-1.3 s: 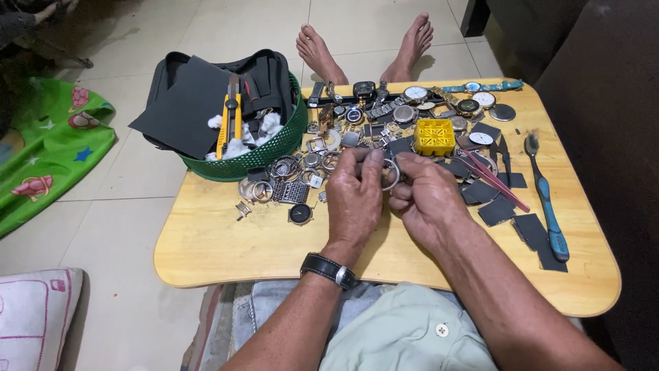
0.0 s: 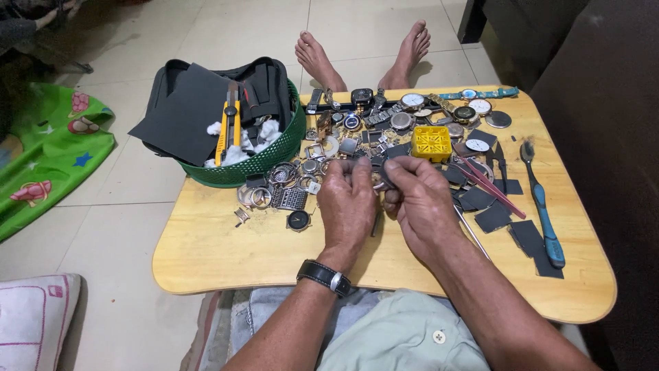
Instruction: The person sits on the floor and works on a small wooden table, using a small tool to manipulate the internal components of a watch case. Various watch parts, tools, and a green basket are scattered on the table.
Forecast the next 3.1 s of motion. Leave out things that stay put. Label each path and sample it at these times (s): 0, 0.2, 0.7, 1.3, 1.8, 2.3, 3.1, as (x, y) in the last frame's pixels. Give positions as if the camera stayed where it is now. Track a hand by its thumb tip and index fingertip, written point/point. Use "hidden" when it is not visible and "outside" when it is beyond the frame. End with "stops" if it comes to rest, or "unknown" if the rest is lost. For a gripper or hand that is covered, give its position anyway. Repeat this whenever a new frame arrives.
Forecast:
small dark sandpaper piece: (387, 176) (382, 184) (393, 173) (395, 174) (377, 185) (395, 180) (391, 172)
right hand: (391, 163)/(396, 159) (386, 170)/(393, 162) (397, 160)/(399, 159) (399, 159)/(401, 159) (379, 172)/(387, 164) (398, 166)/(400, 164) (390, 167)/(389, 165)

